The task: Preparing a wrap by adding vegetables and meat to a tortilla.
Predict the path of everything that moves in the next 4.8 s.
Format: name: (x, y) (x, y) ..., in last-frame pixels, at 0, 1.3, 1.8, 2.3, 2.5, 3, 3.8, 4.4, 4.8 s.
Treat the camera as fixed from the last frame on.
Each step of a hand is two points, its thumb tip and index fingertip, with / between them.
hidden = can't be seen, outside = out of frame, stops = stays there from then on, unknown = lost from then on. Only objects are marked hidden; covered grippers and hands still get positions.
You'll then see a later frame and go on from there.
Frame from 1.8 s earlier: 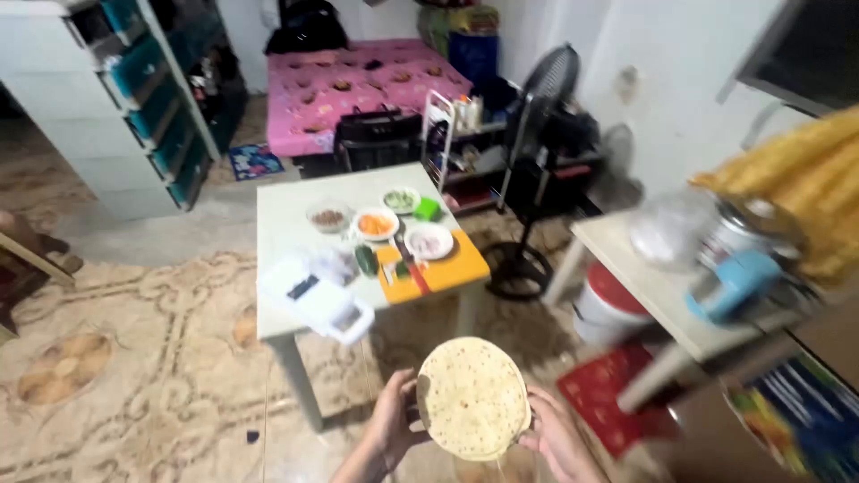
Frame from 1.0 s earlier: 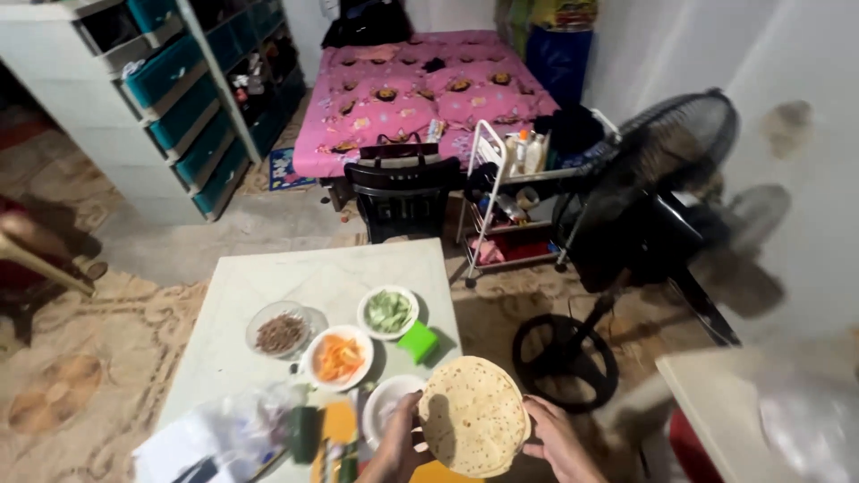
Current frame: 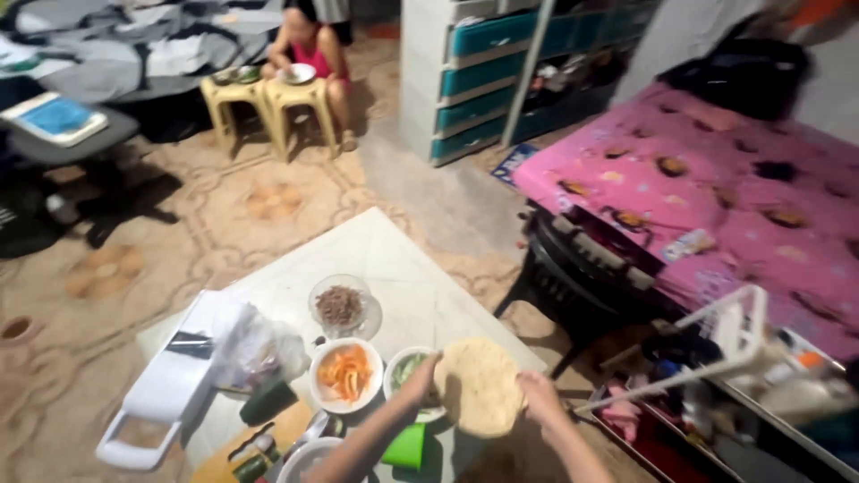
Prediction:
tortilla with a crack: (479, 386) (540, 406) (551, 447) (581, 455) (583, 478) (593, 482) outside outside outside
bowl topped with tortillas: (481, 390) (661, 410) outside stops
left hand: (436, 356)/(444, 369) (504, 395)/(505, 391) (528, 447)/(516, 427) (541, 438)/(546, 434) (545, 449)/(551, 449) (537, 450)/(584, 455) (535, 444)/(599, 468) (552, 426)/(602, 453) (552, 445)/(602, 466)
right hand: (516, 387)/(511, 383) (582, 414)/(581, 400) (586, 450)/(593, 442) (622, 456)/(617, 450) outside/(608, 475) outside/(612, 480) outside outside/(615, 474) outside/(624, 479)

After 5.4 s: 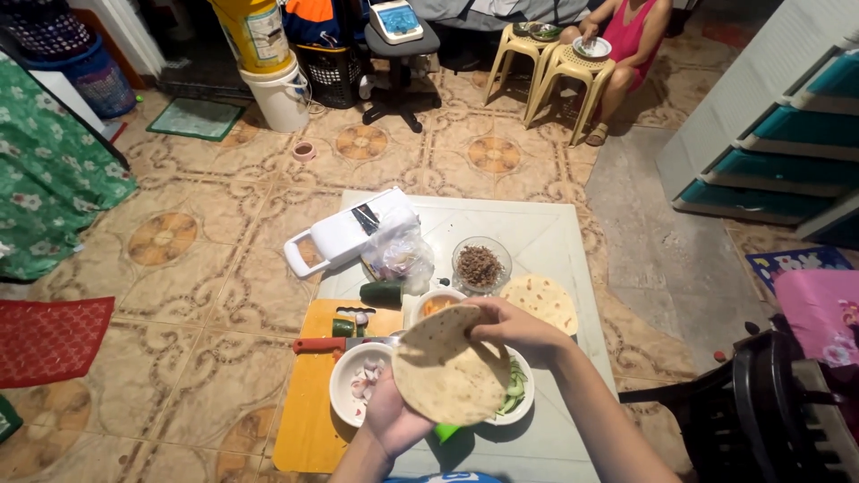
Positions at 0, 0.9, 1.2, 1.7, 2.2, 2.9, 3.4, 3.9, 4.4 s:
tortilla with a crack: (450, 366) (366, 373) (394, 376) (438, 364) (465, 361) (436, 356) (423, 355) (450, 350) (445, 349)
bunch of cucumber slices: hidden hidden hidden (509, 355) (476, 360) (442, 352) (428, 350) (455, 345) (450, 340)
bunch of cucumber slices: hidden hidden hidden hidden hidden hidden (484, 379) (469, 362) (450, 363)
left hand: (406, 348)/(447, 337) (323, 368)/(356, 347) (352, 368)/(384, 350) (402, 344)/(441, 338) (431, 339)/(469, 332) (396, 341)/(435, 331) (383, 340)/(418, 329) (415, 332)/(453, 324) (409, 334)/(446, 322)
right hand: (470, 335)/(451, 311) (504, 388)/(495, 366) (501, 389)/(492, 377) (512, 362)/(508, 350) (476, 347)/(475, 344) (513, 355)/(511, 347) (492, 394)/(484, 381) (471, 360)/(471, 350) (470, 350)/(465, 329)

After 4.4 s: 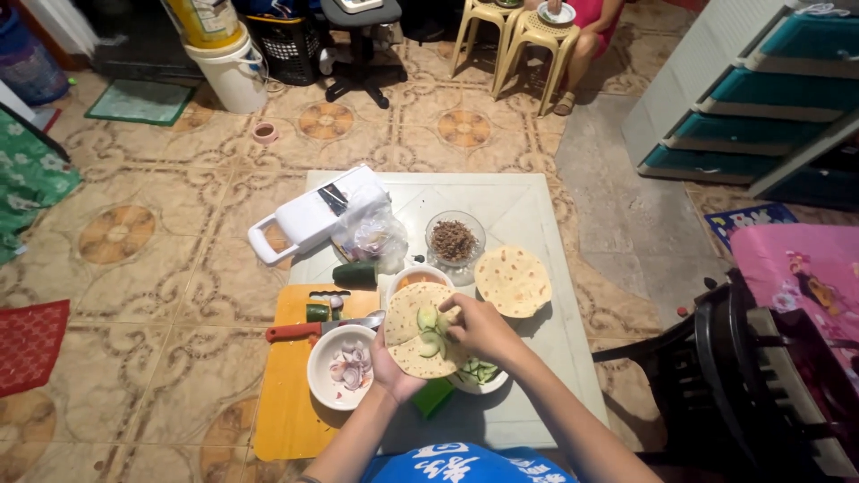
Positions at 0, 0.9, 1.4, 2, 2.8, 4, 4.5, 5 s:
tortilla with a crack: (425, 330) (433, 336) (429, 332) (407, 340) (350, 342) (416, 311) (435, 314) (439, 324)
bunch of cucumber slices: (429, 321) (435, 311) (431, 307) (405, 318) (346, 331) (415, 301) (437, 302) (442, 313)
bunch of cucumber slices: (431, 343) (436, 350) (434, 348) (412, 355) (356, 356) (415, 327) (433, 331) (439, 341)
few cucumber slices: hidden hidden hidden hidden (480, 354) (496, 321) (448, 338) (446, 353)
left hand: (388, 318)/(425, 303) (398, 319)/(434, 306) (392, 316)/(429, 302) (363, 328)/(398, 307) (307, 348)/(342, 324) (377, 300)/(409, 285) (402, 299)/(437, 288) (407, 303)/(445, 292)
right hand: (450, 329)/(444, 309) (441, 287)/(445, 276) (437, 315)/(443, 310) (412, 300)/(401, 284) (482, 368)/(478, 356) (505, 319)/(504, 310) (451, 329)/(448, 321) (442, 294)/(442, 282)

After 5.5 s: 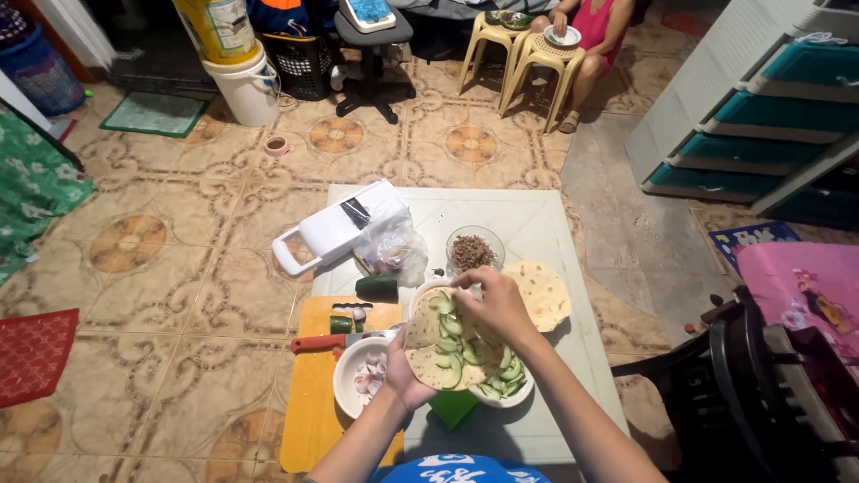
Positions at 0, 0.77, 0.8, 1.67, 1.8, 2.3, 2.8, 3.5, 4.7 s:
tortilla with a crack: (444, 341) (423, 358) (421, 360) (387, 383) (391, 372) (429, 320) (451, 294) (428, 286) (417, 288)
bunch of cucumber slices: (448, 326) (420, 344) (418, 346) (381, 368) (384, 359) (424, 310) hidden hidden hidden
bunch of cucumber slices: (447, 357) (421, 373) (420, 375) (385, 397) (389, 385) (426, 331) hidden hidden hidden
few cucumber slices: (454, 372) (429, 391) (429, 393) (398, 413) (401, 400) (434, 345) hidden hidden hidden
pinch of ground meat: hidden hidden hidden (461, 281) (460, 284) (474, 281) (458, 281) (422, 283) (410, 284)
left hand: (414, 320)/(453, 312) (382, 349)/(419, 335) (380, 352)/(418, 338) (343, 380)/(373, 355) (351, 367)/(379, 344) (395, 303)/(427, 290) (431, 275)/(459, 265) (390, 277)/(422, 265) (384, 275)/(410, 265)
right hand: (456, 291)/(456, 284) (455, 357)/(456, 346) (454, 358)/(454, 349) (468, 298)/(458, 285) (471, 295)/(461, 286) (478, 286)/(476, 280) (469, 268)/(462, 270) (488, 245)/(481, 243) (462, 266)/(462, 264)

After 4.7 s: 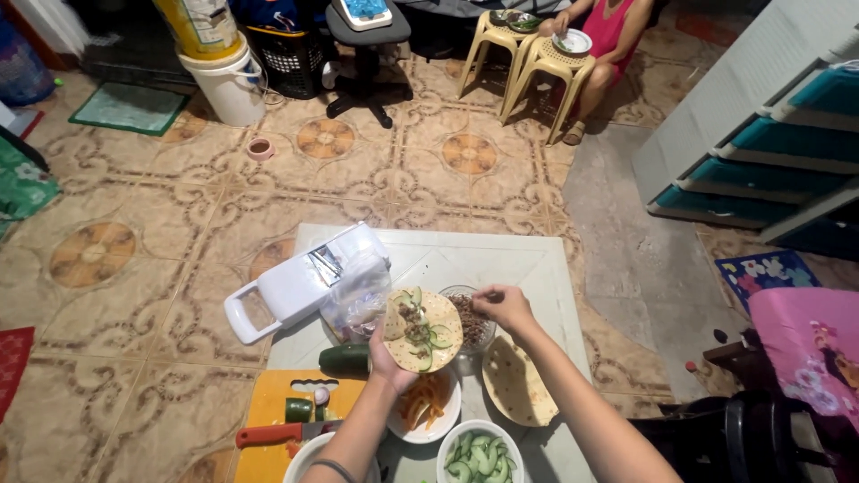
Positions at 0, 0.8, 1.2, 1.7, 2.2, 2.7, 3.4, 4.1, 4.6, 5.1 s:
tortilla with a crack: (423, 330) (451, 312) (420, 312) (390, 326) (439, 325) (432, 322) (334, 388) (382, 368) (416, 363) (418, 369)
pinch of ground meat: (415, 325) (445, 297) (410, 297) (378, 311) (431, 309) (423, 304) hidden hidden hidden hidden
pinch of ground meat: (476, 301) (459, 317) (420, 323) (389, 337) (438, 336) (431, 334) hidden hidden hidden hidden
orange vegetable strips: hidden hidden hidden hidden hidden hidden (422, 360) (449, 334) (425, 366) (415, 356)
left hand: (386, 314)/(416, 301) (425, 303)/(452, 291) (387, 304)/(418, 287) (351, 321)/(382, 303) (407, 314)/(436, 300) (397, 314)/(428, 295) (292, 391)/(320, 361) (346, 360)/(378, 340) (391, 349)/(423, 335) (386, 352)/(417, 335)
right hand: (474, 303)/(473, 300) (472, 316)/(460, 304) (494, 291)/(489, 284) (457, 335)/(449, 328) (469, 316)/(469, 306) (497, 301)/(491, 300) (430, 367)/(419, 352) (452, 323)/(451, 316) (420, 345)/(417, 337) (422, 336)/(399, 316)

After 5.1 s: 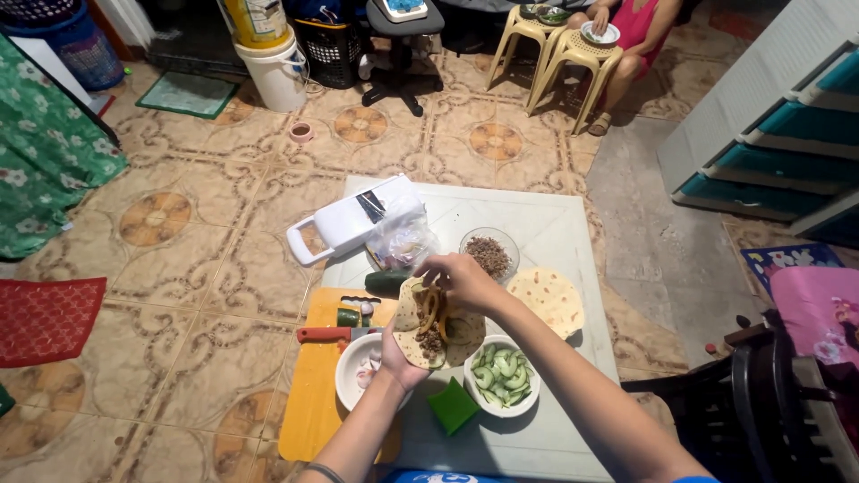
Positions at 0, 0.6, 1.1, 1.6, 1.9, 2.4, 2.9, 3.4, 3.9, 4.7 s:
tortilla with a crack: (434, 323) (354, 331) (355, 329) (375, 322) (380, 316) (389, 312) (427, 305) (415, 297) (342, 311) (398, 315)
orange vegetable strips: (432, 309) (353, 323) (353, 324) (374, 316) (378, 311) (389, 308) (427, 300) (414, 292) (340, 306) (399, 306)
left hand: (406, 307)/(434, 293) (319, 330)/(350, 311) (318, 329)/(346, 310) (339, 317)/(366, 301) (347, 311)/(374, 295) (360, 308)/(386, 292) (398, 295)/(425, 283) (387, 294)/(412, 280) (311, 312)/(334, 291) (367, 309)/(397, 292)
right hand: (439, 291)/(419, 272) (446, 327)/(447, 300) (457, 327)/(459, 308) (461, 339)/(463, 328) (467, 335)/(468, 335) (461, 344)/(465, 339) (448, 310)/(453, 308) (487, 311)/(485, 302) (475, 306)/(473, 301) (411, 298)/(399, 280)

